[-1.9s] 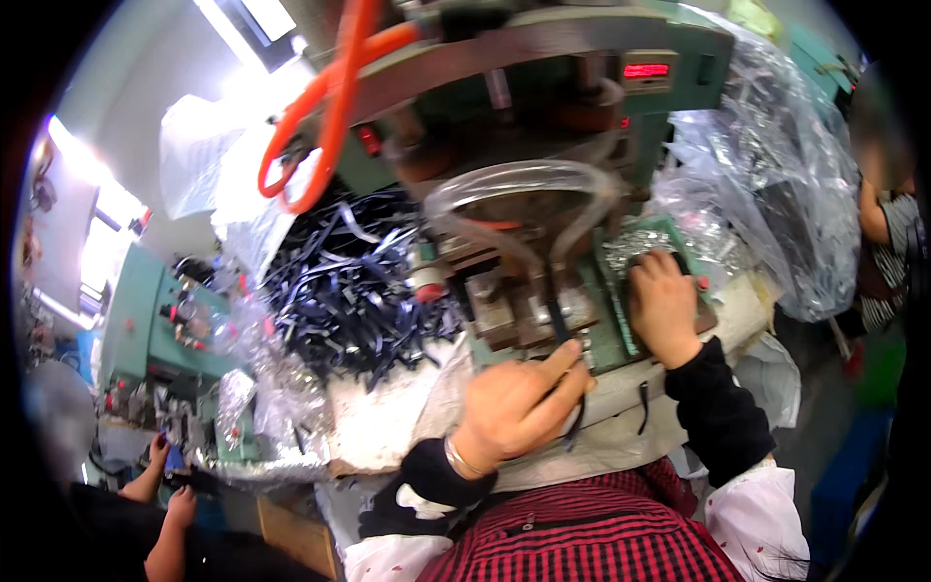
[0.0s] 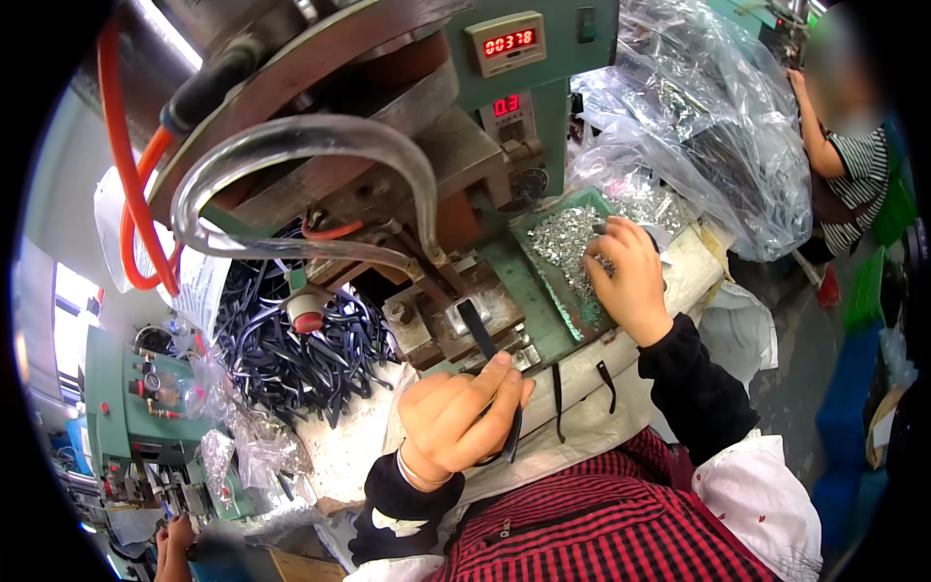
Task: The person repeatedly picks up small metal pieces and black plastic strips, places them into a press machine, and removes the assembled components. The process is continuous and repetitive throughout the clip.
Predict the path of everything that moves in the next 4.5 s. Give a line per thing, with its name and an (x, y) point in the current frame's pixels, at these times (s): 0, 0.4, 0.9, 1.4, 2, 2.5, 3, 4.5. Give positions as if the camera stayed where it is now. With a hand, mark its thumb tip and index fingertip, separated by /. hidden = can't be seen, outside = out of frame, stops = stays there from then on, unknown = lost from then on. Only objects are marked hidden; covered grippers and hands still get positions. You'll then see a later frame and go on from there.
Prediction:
black plastic strip: (502, 372) (502, 375) (506, 370) (506, 370) (488, 367) (583, 409) (583, 409) hidden
black plastic strip: hidden hidden hidden (321, 347) (346, 419) (509, 372) (523, 365) (523, 365)
left hand: (519, 379)/(516, 375) (508, 385)/(515, 378) (367, 351)/(371, 343) (333, 346)/(331, 340) (401, 371)/(382, 374) (524, 363)/(519, 361) (363, 408)/(355, 398) (309, 358)/(315, 345)
right hand: (592, 256)/(596, 247) (530, 240)/(533, 231) (565, 235)/(561, 223) (509, 281)/(503, 261) (477, 363)/(480, 278) (598, 244)/(603, 242) (597, 235)/(596, 224) (502, 340)/(492, 273)

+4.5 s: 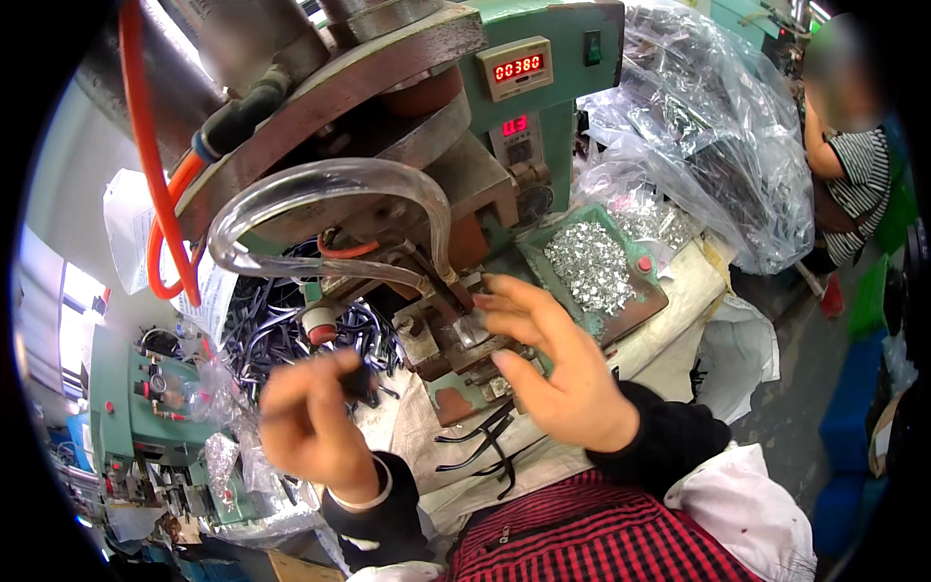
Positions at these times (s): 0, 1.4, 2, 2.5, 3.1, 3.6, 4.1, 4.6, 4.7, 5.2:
black plastic strip: (335, 387) (494, 375) (501, 378) (601, 406) stops
black plastic strip: hidden hidden (346, 373) (434, 410) (503, 384) (504, 389) (504, 389) (508, 390) (512, 392) hidden
black plastic strip: hidden hidden hidden hidden hidden hidden hidden (339, 407) (324, 359) (504, 388)
left hand: (317, 376)/(323, 364) (352, 307)/(349, 299) (323, 373)/(331, 359) (454, 404)/(447, 402) (520, 377)/(514, 377) outside (389, 359)/(382, 362) (295, 409)/(307, 396) (317, 344)/(319, 333) (511, 391)/(518, 391)
right hand: (503, 357)/(493, 293) (570, 261)/(577, 257) (486, 310)/(487, 275) (536, 345)/(517, 286) (594, 266)/(601, 267) (578, 259)/(573, 251) (588, 284)/(578, 273) (484, 314)/(476, 266) (469, 313)/(465, 262) (594, 284)/(599, 270)

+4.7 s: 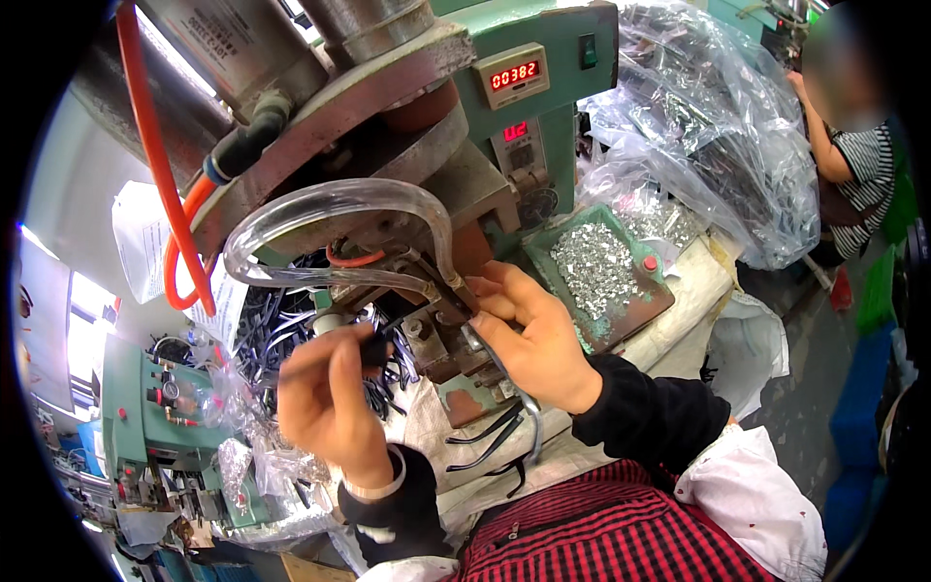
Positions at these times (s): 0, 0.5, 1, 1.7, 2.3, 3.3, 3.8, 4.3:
black plastic strip: (337, 359) (515, 387) (516, 383) (522, 384) (518, 387) hidden hidden hidden
black plastic strip: hidden hidden hidden hidden (348, 399) (510, 382) (519, 387) (519, 387)
left hand: (332, 344)/(333, 334) (521, 389)/(527, 389) (520, 383)/(525, 379) (342, 369)/(346, 363) (317, 397)/(327, 387) (528, 381)/(523, 379) (335, 383)/(336, 375) (334, 386)/(332, 375)
right hand: (479, 313)/(474, 264) (603, 283)/(607, 270) (581, 283)/(575, 275) (613, 271)/(607, 261) (496, 307)/(490, 269) (582, 282)/(579, 267) (582, 257)/(588, 253) (625, 306)/(621, 290)

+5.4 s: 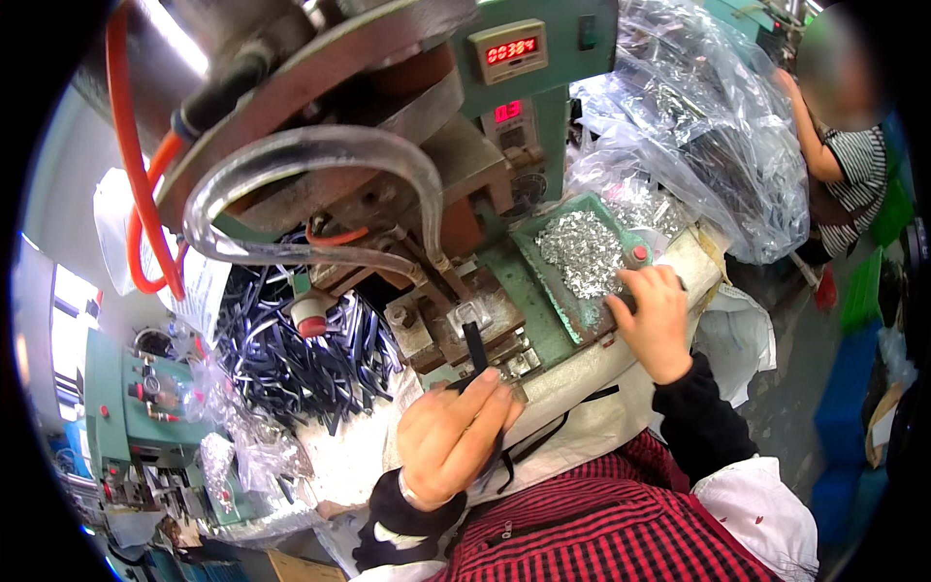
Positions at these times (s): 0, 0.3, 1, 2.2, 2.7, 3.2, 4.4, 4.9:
black plastic strip: (489, 393) (493, 372) (516, 371) (516, 371) hidden hidden hidden hidden
black plastic strip: hidden hidden hidden (432, 465) (307, 350) (497, 374) stops
small silver metal piece: hidden hidden (564, 251) (583, 248) (453, 292) hidden hidden hidden
left hand: (502, 399)/(505, 394) (511, 366)/(511, 364) (353, 348)/(346, 342) (487, 471)/(477, 476) (315, 338)/(314, 327) (508, 374)/(501, 369) (341, 358)/(334, 368) (320, 357)/(300, 340)
right hand: (615, 301)/(623, 282) (583, 252)/(590, 248) (569, 257)/(569, 250) (588, 259)/(587, 253) (462, 311)/(453, 268) (605, 297)/(606, 271) (567, 268)/(570, 258) (490, 294)/(483, 275)

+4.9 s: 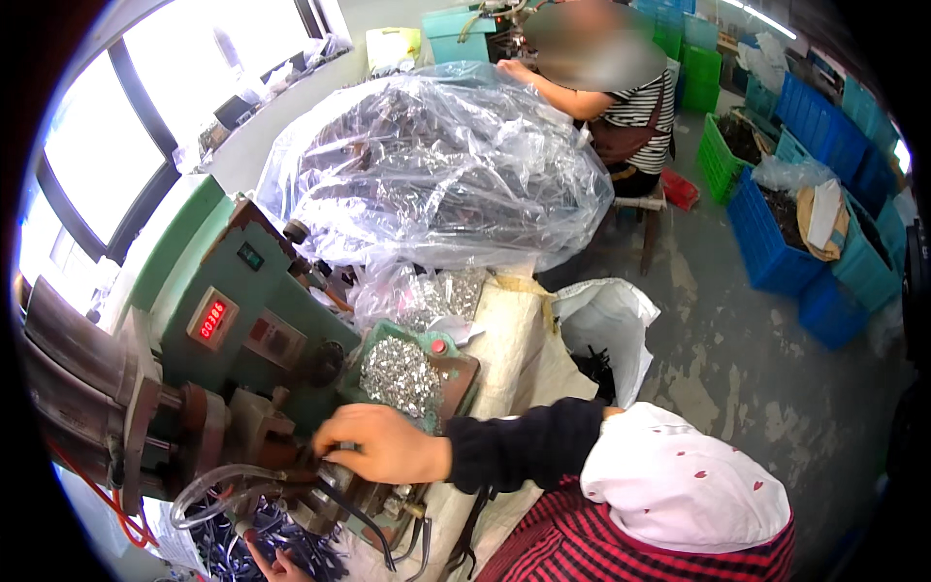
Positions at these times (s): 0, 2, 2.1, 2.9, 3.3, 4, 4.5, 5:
black plastic strip: hidden hidden hidden (271, 581) (370, 519) stops
left hand: (284, 545)/(264, 540) (310, 545)/(307, 545) (309, 546)/(307, 546) (265, 552)/(260, 546) (377, 513)/(368, 515) (380, 559)/(361, 557) (314, 542)/(309, 546) (313, 549)/(295, 537)
right hand: (337, 455)/(324, 445) (390, 386)/(384, 379) (399, 382)/(392, 376) (328, 470)/(313, 438) (406, 398)/(396, 385) (406, 379)/(401, 369) (408, 373)/(401, 366) (340, 458)/(330, 444)

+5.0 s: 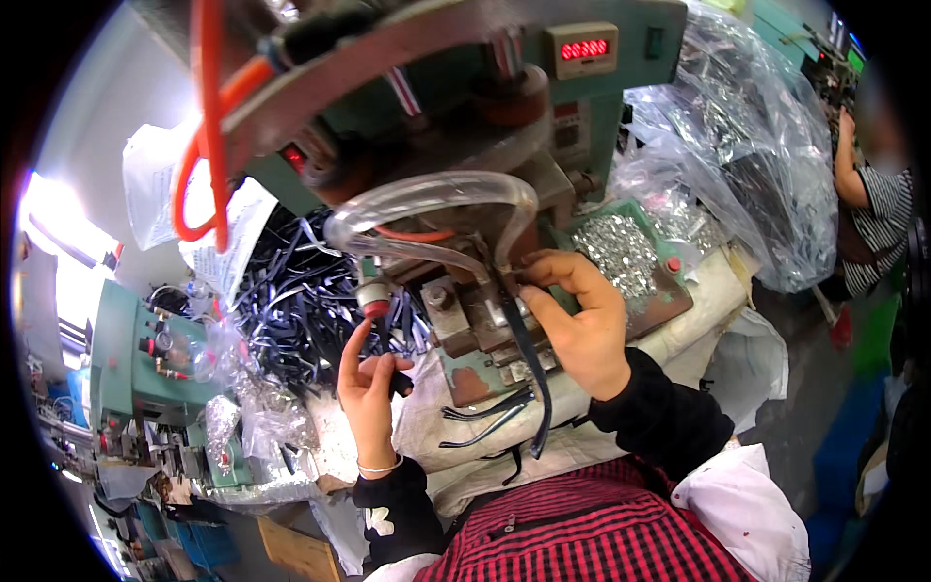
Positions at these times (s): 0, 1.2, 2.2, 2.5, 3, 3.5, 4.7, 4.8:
black plastic strip: (384, 364) (543, 368) (532, 372) (533, 371) (612, 413) hidden hidden hidden
black plastic strip: hidden hidden hidden (358, 358) (462, 403) (538, 374) stops
left hand: (383, 350)/(374, 325) (548, 361)/(553, 350) (378, 344)/(369, 347) (353, 349)/(354, 332) (488, 366)/(489, 358) (549, 362)/(552, 361) (371, 320)/(369, 302) (363, 324)/(369, 313)
right hand: (531, 289)/(535, 269) (632, 250)/(629, 244) (607, 303)/(605, 284) (528, 288)/(536, 247) (591, 290)/(593, 262) (610, 268)/(619, 258) (547, 288)/(544, 267) (531, 288)/(534, 254)

